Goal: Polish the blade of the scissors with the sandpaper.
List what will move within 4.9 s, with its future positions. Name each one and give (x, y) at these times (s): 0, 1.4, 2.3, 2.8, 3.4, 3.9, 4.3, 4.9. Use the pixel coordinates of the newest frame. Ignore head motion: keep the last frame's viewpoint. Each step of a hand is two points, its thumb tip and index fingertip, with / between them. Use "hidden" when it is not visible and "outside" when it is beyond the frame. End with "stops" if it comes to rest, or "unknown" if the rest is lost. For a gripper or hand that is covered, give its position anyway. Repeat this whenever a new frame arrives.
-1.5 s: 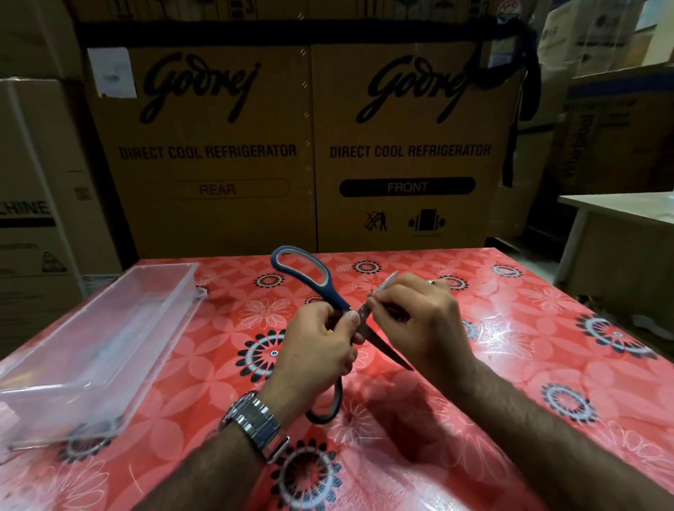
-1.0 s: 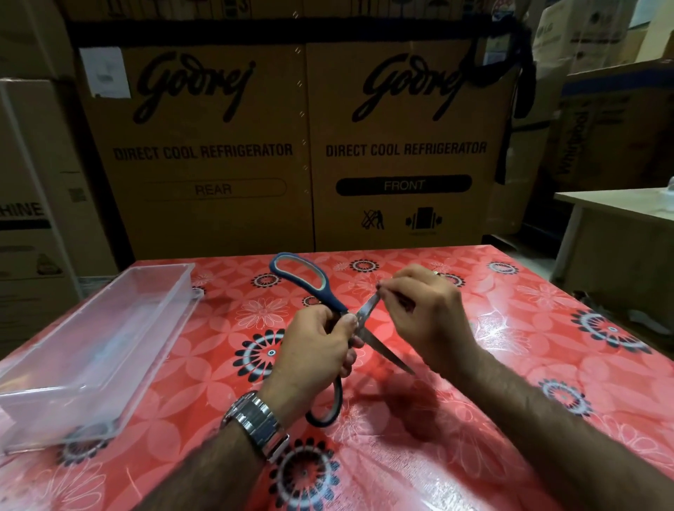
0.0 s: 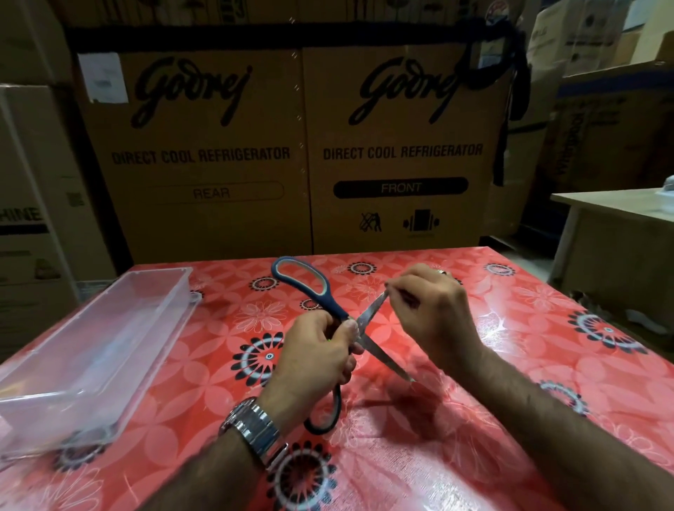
small piece of sandpaper: (388, 288) (366, 310) (378, 305) (350, 331) (360, 308) (394, 281) (385, 289) (367, 311)
right hand: (395, 279)/(397, 289) (370, 308)/(372, 316) (380, 300)/(378, 306) (352, 333)/(351, 342) (362, 305)/(366, 316) (400, 276)/(399, 281) (388, 283)/(389, 288) (373, 307)/(374, 314)

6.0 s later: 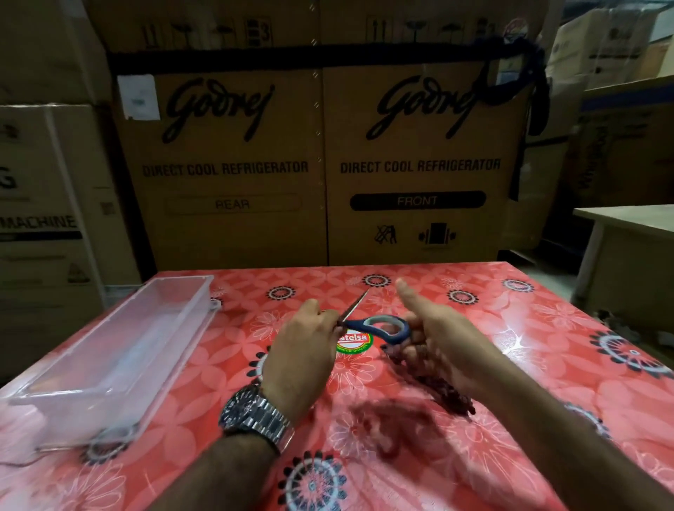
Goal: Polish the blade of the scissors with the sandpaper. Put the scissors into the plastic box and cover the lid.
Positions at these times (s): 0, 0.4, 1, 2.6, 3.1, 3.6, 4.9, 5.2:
blue-handled scissors: (356, 323) (356, 320) (362, 330) (55, 356) (61, 385) hidden (239, 371) (239, 371)
clear plastic box: (126, 348) (126, 348) (126, 348) (126, 348) (126, 348) (126, 348) (141, 335) (215, 351)
left hand: (348, 317)/(346, 309) (332, 314)/(323, 335) (355, 336)/(361, 357) (28, 377)/(17, 362) (25, 393)/(21, 387) (27, 387)/(38, 405) (52, 430)/(57, 416) (112, 410)/(57, 426)
right hand: (390, 289)/(378, 342) (384, 331)/(383, 350) (379, 335)/(382, 367) (49, 334)/(79, 327) (76, 339)/(100, 331) (84, 358)/(103, 350) (183, 321)/(187, 327) (269, 334)/(266, 349)

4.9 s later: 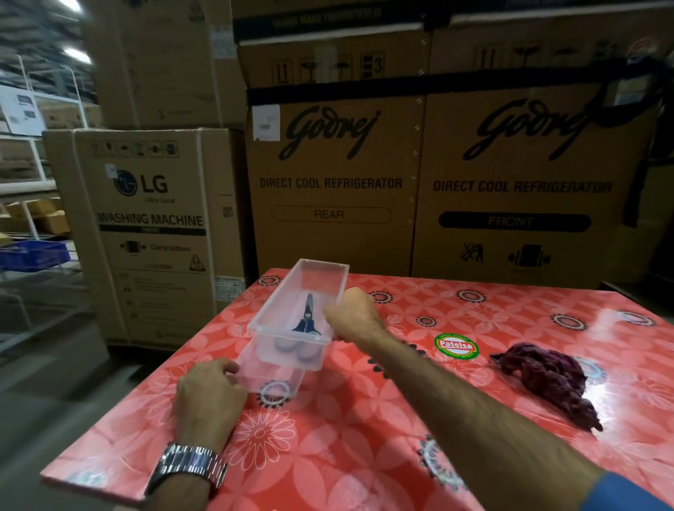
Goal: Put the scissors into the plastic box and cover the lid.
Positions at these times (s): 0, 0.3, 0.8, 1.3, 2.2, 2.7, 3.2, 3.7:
clear plastic box: (302, 314) (364, 334) (375, 342) (387, 358) stops
clear plastic lid: (271, 371) (271, 371) (289, 333) (378, 284) (382, 324) stops
left hand: (236, 376)/(236, 367) (272, 370)/(231, 375) (276, 358)/(259, 364) (356, 318)/(368, 318) (392, 352)/(366, 323) (353, 336)/(343, 317) stops
right hand: (329, 308)/(328, 313) (398, 327)/(404, 338) (408, 341)/(417, 352) (375, 274)/(374, 296) (399, 312)/(412, 333) (398, 319)/(406, 336) (410, 323)/(407, 339) (403, 321)/(407, 342)

